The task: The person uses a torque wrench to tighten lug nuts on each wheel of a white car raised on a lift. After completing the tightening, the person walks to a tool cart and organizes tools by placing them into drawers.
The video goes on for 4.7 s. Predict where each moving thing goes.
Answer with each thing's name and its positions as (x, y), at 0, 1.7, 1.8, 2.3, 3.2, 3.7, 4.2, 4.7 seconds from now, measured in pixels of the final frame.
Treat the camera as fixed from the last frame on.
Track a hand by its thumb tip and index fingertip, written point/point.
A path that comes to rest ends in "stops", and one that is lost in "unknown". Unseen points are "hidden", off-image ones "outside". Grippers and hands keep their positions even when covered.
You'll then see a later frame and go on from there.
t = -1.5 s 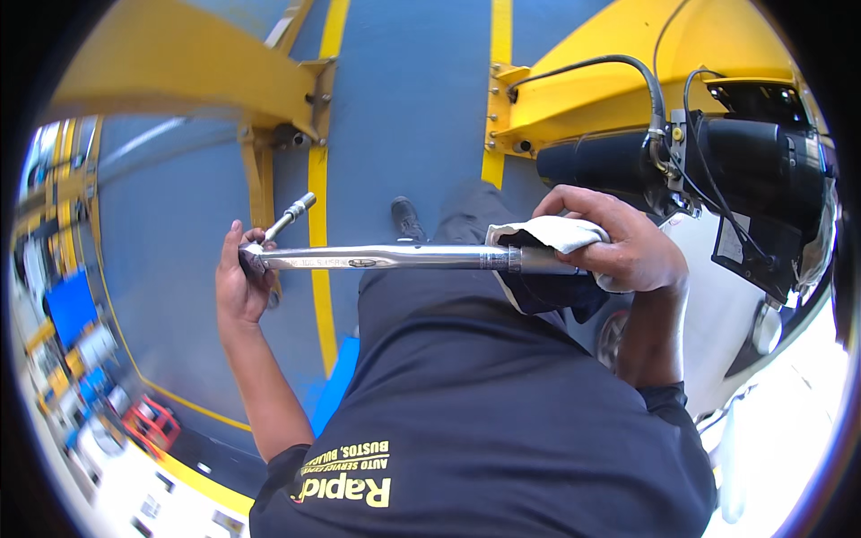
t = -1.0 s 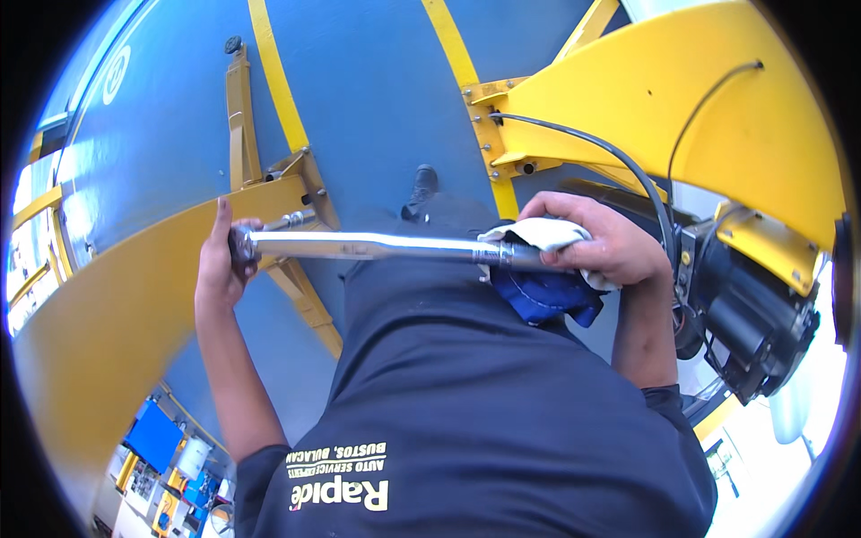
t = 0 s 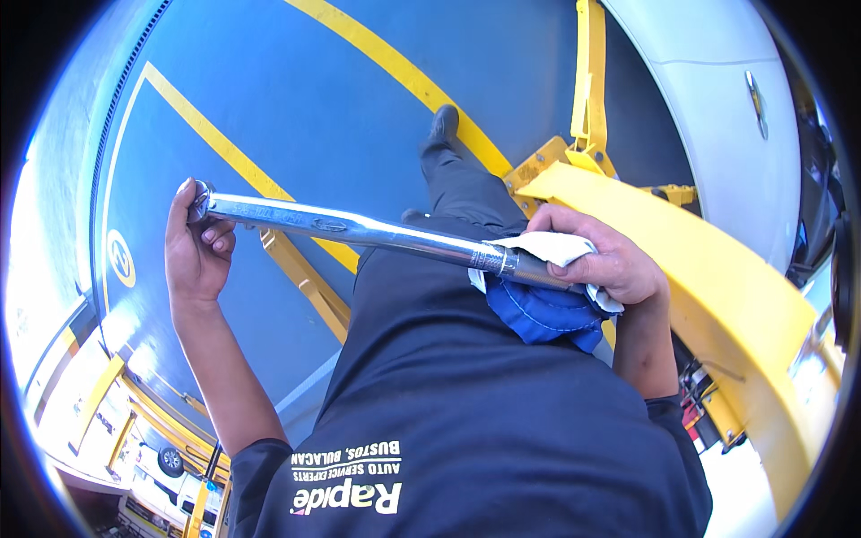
chrome torque wrench with socket extension: (390, 235) hidden outside outside outside hidden outside (414, 163)
blue and white rag: (542, 293) hidden outside outside outside outside (489, 140) (442, 371)

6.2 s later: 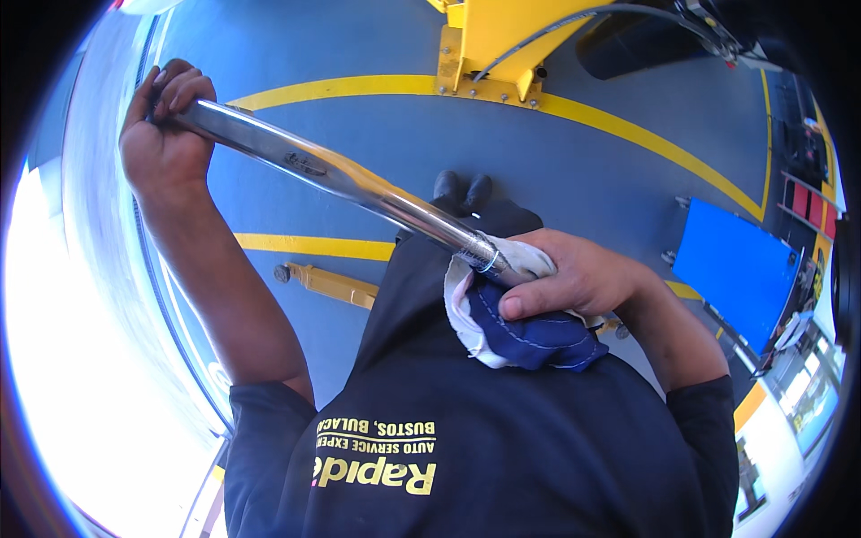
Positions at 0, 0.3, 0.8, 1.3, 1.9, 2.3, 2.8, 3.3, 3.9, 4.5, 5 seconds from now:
chrome torque wrench with socket extension: (352, 182) (480, 171) (723, 219) (778, 129) (740, 84) (728, 57) (726, 60) (717, 59) (734, 63) (723, 66) (727, 65)
blue and white rag: (517, 320) (581, 303) (769, 278) (810, 154) (773, 102) (757, 75) (752, 84) (738, 79) (761, 84) (741, 85) (752, 82)
left hand: (154, 78)/(156, 95) (321, 36)/(316, 60) (655, 153)/(658, 159) (726, 77)/(728, 87) (709, 64)/(703, 65) (694, 35)/(689, 35) (695, 33)/(690, 32) (690, 25)/(686, 30) (702, 33)/(697, 37) (702, 33)/(695, 35) (695, 37)/(690, 38)
right hand: (503, 314)/(467, 291) (577, 286)/(562, 266) (769, 276)/(765, 264) (815, 165)/(811, 155) (770, 100)/(767, 95) (755, 72)/(756, 69) (749, 80)/(748, 77) (736, 77)/(734, 73) (759, 81)/(759, 77) (740, 83)/(740, 79) (750, 79)/(750, 75)

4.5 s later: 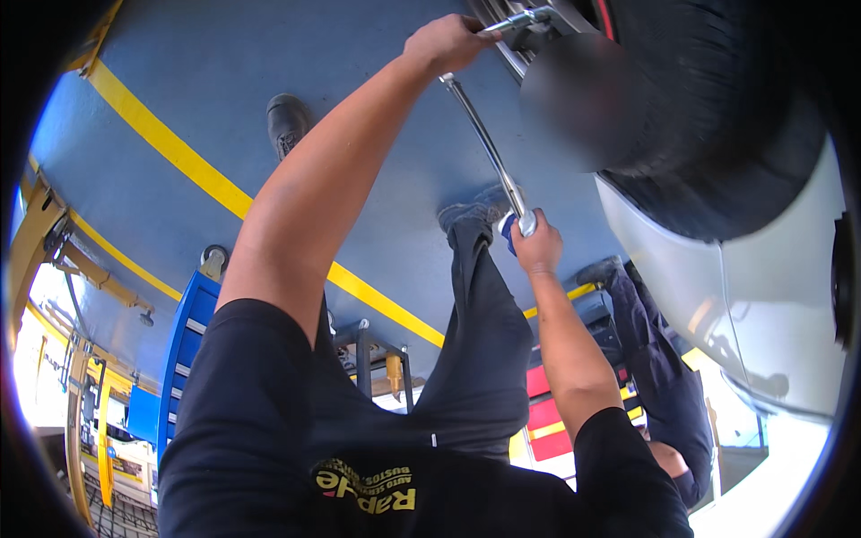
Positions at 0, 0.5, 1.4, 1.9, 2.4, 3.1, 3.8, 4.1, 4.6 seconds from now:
chrome torque wrench with socket extension: (491, 151) (490, 155) (492, 154) (507, 159) (491, 153) (460, 146) (461, 126) (458, 125) (417, 126)
blue and white rag: (515, 226) (527, 257) (530, 258) (543, 280) (524, 241) (496, 252) (500, 197) (497, 194) (459, 189)
left hand: (500, 35)/(481, 34) (475, 36)/(463, 35) (497, 34)/(490, 43) (505, 29)/(494, 33) (494, 32)/(477, 33) (442, 29)/(437, 43) (442, 13)/(435, 19) (442, 17)/(431, 25) (413, 24)/(407, 36)
right hand: (516, 222)/(530, 216) (526, 247)/(544, 240) (531, 251)/(545, 245) (547, 274)/(569, 256) (522, 245)/(541, 233) (502, 249)/(525, 235) (497, 211)/(511, 200) (496, 210)/(509, 201) (458, 227)/(470, 204)

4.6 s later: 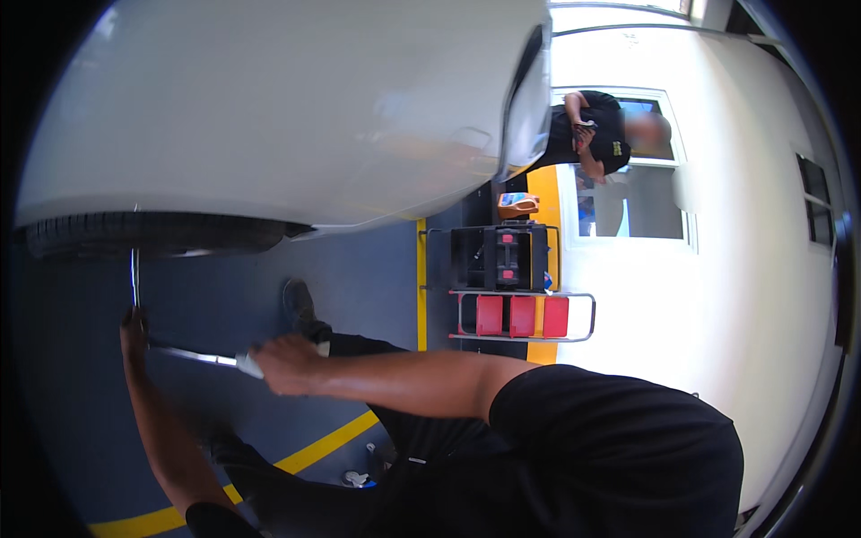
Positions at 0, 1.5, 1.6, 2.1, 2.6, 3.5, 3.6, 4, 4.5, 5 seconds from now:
chrome torque wrench with socket extension: (204, 358) outside outside hidden hidden hidden hidden hidden hidden hidden
blue and white rag: (250, 363) outside hidden hidden hidden hidden hidden hidden hidden hidden
left hand: (136, 306)/(142, 316) outside outside unknown
right hand: (275, 377)/(264, 359) outside unknown

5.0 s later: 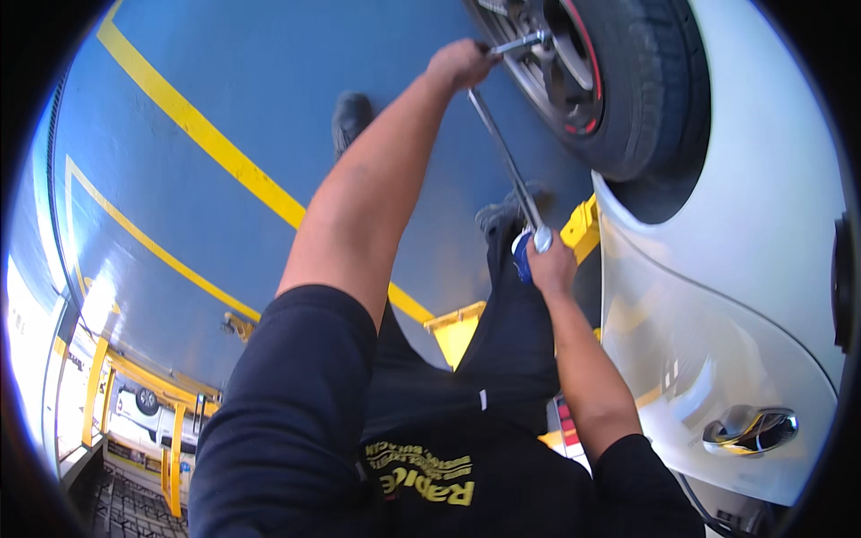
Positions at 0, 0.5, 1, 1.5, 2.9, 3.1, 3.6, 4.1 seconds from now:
chrome torque wrench with socket extension: (509, 164) (492, 180) (514, 173) (514, 170) (491, 172) (496, 138) (508, 154) (489, 140)
blue and white rag: (529, 252) (520, 289) (539, 280) (533, 232) (527, 262) (534, 239) (535, 253) (508, 223)
left hand: (502, 59)/(488, 61) (479, 65)/(469, 76) (498, 76)/(483, 68) (508, 80)/(497, 82) (474, 64)/(469, 76) (483, 46)/(474, 49) (487, 49)/(474, 47) (492, 41)/(488, 38)
right hand: (531, 238)/(544, 236) (524, 277)/(540, 271) (541, 265)/(559, 258) (531, 233)/(544, 224) (527, 247)/(540, 241) (528, 226)/(547, 221) (536, 239)/(555, 232) (510, 217)/(523, 205)

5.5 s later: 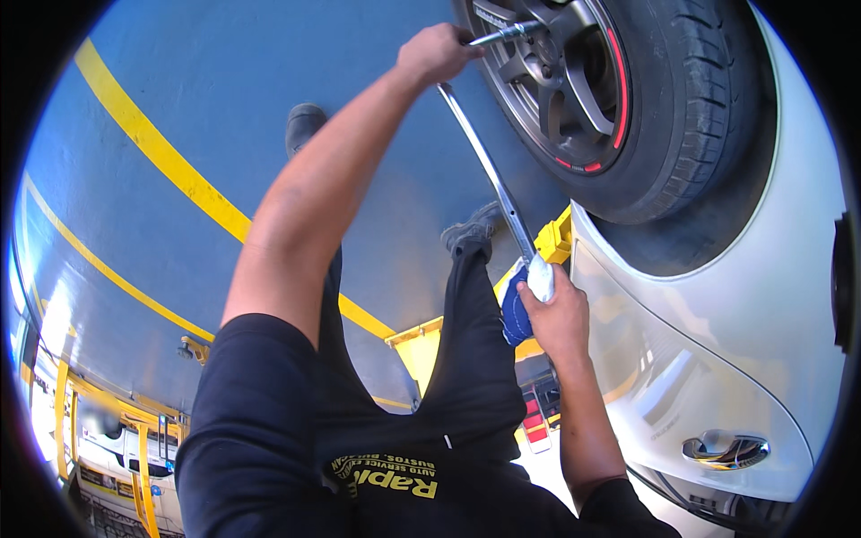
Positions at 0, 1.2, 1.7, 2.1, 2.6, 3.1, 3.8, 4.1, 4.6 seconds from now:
chrome torque wrench with socket extension: (495, 179) (504, 169) (486, 165) (434, 225) hidden hidden hidden hidden hidden
blue and white rag: (522, 299) (531, 290) (502, 264) (491, 365) hidden hidden hidden hidden hidden
left hand: (482, 50)/(470, 43) (505, 49)/(496, 41) (491, 44)/(471, 40) (395, 102)/(389, 116) unknown
right hand: (523, 284)/(542, 275) (530, 273)/(545, 265) (509, 253)/(525, 243) (486, 351)/(516, 324) unknown

